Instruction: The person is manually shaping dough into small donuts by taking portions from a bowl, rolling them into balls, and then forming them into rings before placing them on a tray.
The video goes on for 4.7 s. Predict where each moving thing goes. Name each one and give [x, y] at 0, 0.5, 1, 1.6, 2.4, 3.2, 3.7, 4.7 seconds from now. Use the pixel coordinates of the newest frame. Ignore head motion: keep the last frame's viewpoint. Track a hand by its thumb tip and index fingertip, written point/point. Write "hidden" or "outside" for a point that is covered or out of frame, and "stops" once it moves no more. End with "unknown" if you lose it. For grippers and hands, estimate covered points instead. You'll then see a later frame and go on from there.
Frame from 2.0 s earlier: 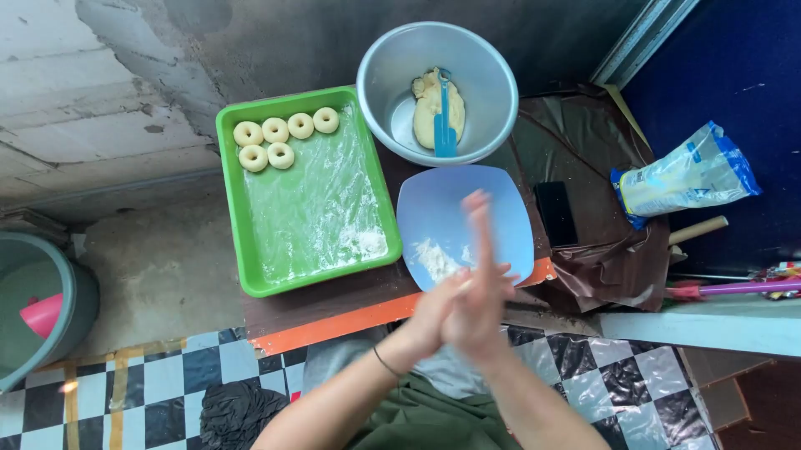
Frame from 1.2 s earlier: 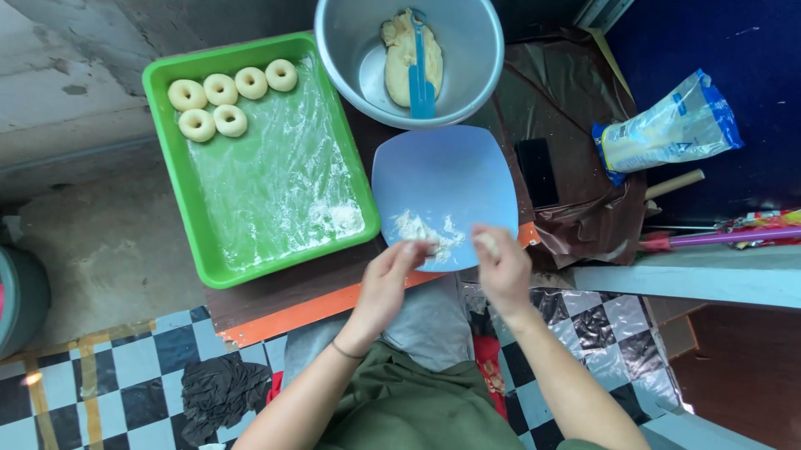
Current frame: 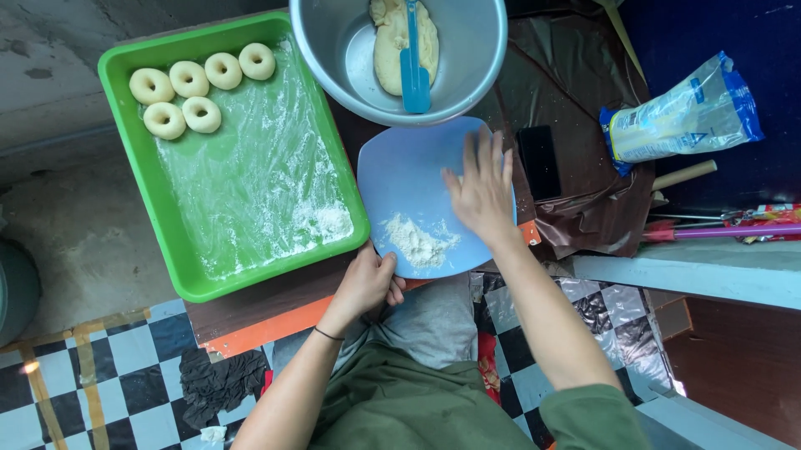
dough ball: hidden hidden hidden [451, 183] [437, 185] [437, 195] [459, 185] [450, 197]
left hand: [393, 256]/[383, 254] [394, 249]/[389, 259] [386, 248]/[383, 254] [388, 245]/[377, 241] [388, 246]/[376, 241] [386, 248]/[372, 240] stops
right hand: [444, 171]/[467, 135] [425, 162]/[450, 126] [413, 201]/[409, 166] [441, 188]/[437, 167] [432, 192]/[422, 173] [431, 199]/[423, 187] [459, 188]/[456, 172] [452, 203]/[443, 189]

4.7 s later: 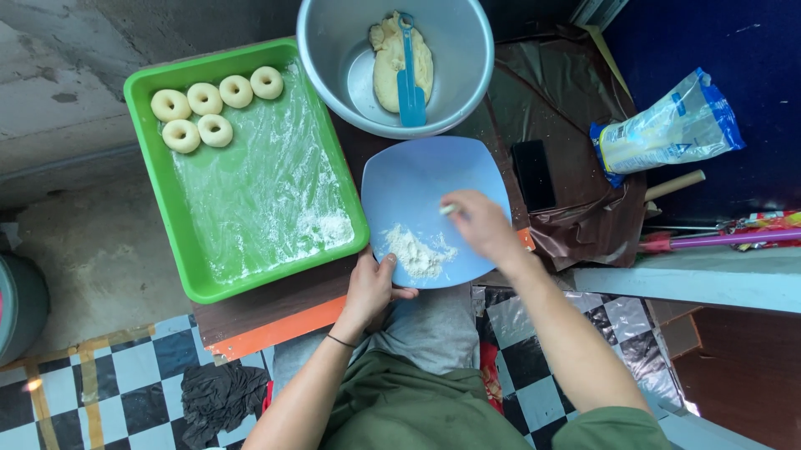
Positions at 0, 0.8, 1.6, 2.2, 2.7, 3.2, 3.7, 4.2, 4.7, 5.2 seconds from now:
dough ball: [449, 209] [436, 213] [451, 194] [469, 194] [444, 191] [450, 188] [440, 180] [471, 179] [442, 170] [445, 223]
right hand: [451, 214]/[443, 201] [431, 232]/[425, 200] [445, 203]/[452, 177] [470, 201]/[466, 180] [440, 199]/[441, 173] [452, 189]/[449, 179] [426, 198]/[440, 167] [478, 181]/[471, 158] [420, 166]/[452, 133] [435, 259]/[447, 217]

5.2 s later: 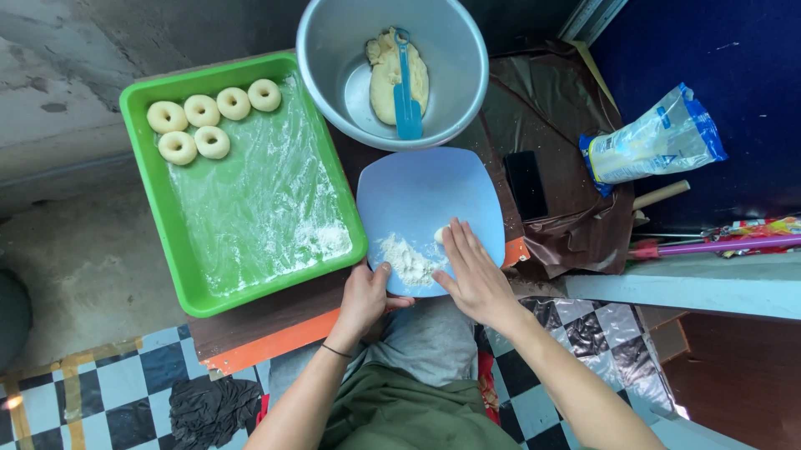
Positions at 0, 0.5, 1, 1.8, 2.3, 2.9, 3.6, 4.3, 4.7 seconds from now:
dough ball: [443, 236] [437, 193] [485, 209] [446, 204] [477, 252] [417, 281] [413, 297] [271, 304] [276, 308]
small dough scrap: hidden hidden hidden hidden hidden hidden hidden [517, 154] [421, 52]
left hand: [382, 265]/[370, 260] [385, 267]/[373, 260] [386, 265]/[373, 258] [380, 265]/[371, 264] [402, 307]/[397, 294] [423, 291]/[424, 260] [438, 299]/[433, 288] [256, 298]/[278, 276] [290, 308]/[290, 275]
right hand: [434, 273]/[445, 230] [416, 188]/[445, 153] [484, 204]/[479, 196] [435, 216]/[431, 187] [484, 251]/[482, 232] [440, 288]/[435, 271] [443, 300]/[435, 294] [515, 160]/[526, 155] [422, 48]/[417, 31]

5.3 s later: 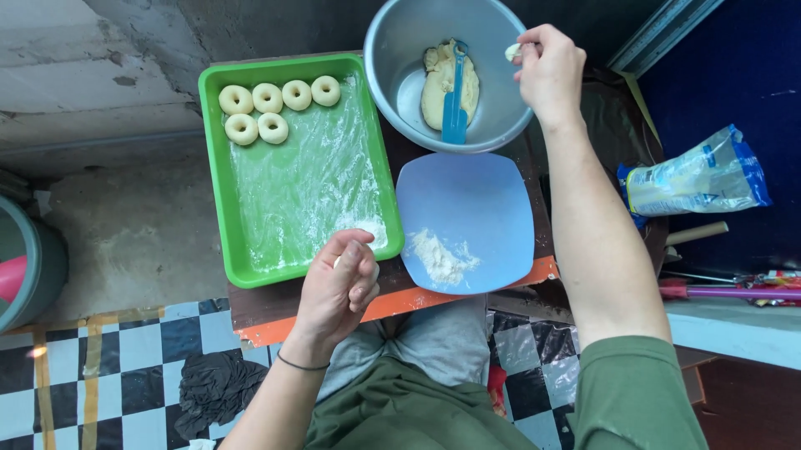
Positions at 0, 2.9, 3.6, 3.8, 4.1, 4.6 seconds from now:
dough ball: [340, 262] [446, 242] [484, 240] [473, 236] [457, 236] hidden
small dough scrap: [513, 53] [502, 104] stops
left hand: [352, 244]/[366, 237] [446, 244]/[444, 237] [481, 240]/[485, 225] [455, 235]/[476, 212] [439, 203]/[469, 213] [463, 229]/[500, 219]
right hand: [528, 43]/[519, 40] outside [479, 273]/[502, 219] [467, 266]/[483, 228] [475, 269]/[469, 245] [479, 243]/[492, 192]

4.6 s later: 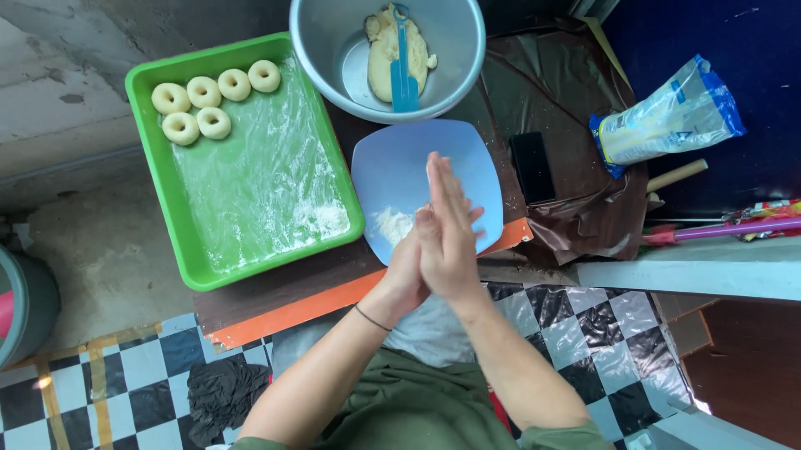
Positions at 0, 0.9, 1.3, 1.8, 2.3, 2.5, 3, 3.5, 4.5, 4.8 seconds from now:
dough ball: hidden hidden [413, 252] hidden hidden hidden hidden hidden [418, 206] [426, 208]
left hand: [411, 204]/[455, 188] [390, 204]/[427, 191] [401, 206]/[435, 195] [421, 235]/[441, 228] [402, 196]/[448, 191] [391, 195]/[429, 199] [367, 240]/[443, 180] [395, 183]/[430, 182] [426, 210]/[419, 187] [429, 215]/[424, 203]
right hand: [422, 215]/[429, 160] [387, 262]/[390, 209] [407, 276]/[410, 213] [414, 226]/[416, 169] [356, 261]/[361, 192] [390, 221]/[394, 162] [359, 245]/[371, 173] [395, 214]/[397, 160] [421, 215]/[428, 191] [440, 198]/[437, 185]

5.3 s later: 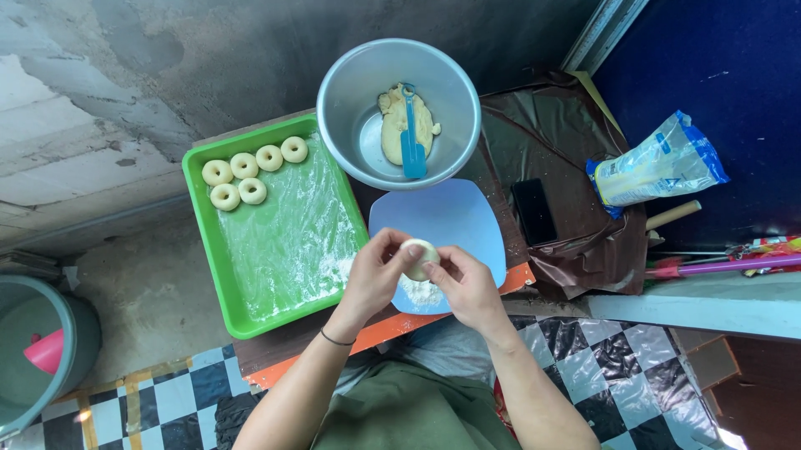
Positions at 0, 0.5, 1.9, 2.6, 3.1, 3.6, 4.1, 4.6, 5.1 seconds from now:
dough ball: [419, 259] [421, 256] [421, 256] [416, 227] [425, 235] [419, 249] [417, 252] [420, 245] [408, 229]
left hand: [422, 250]/[415, 247] [428, 253]/[420, 246] [393, 214]/[397, 236] [415, 240]/[415, 218] [396, 232]/[410, 223] [428, 243]/[418, 248] [406, 256]/[406, 249] [390, 253]/[390, 242] [409, 240]/[400, 219]
right hand: [425, 266]/[424, 261] [437, 234]/[427, 254] [446, 230]/[444, 248] [407, 254]/[415, 225] [433, 241]/[430, 226] [447, 238]/[424, 241] [433, 244]/[436, 238] [455, 240]/[454, 229] [420, 265]/[406, 247]

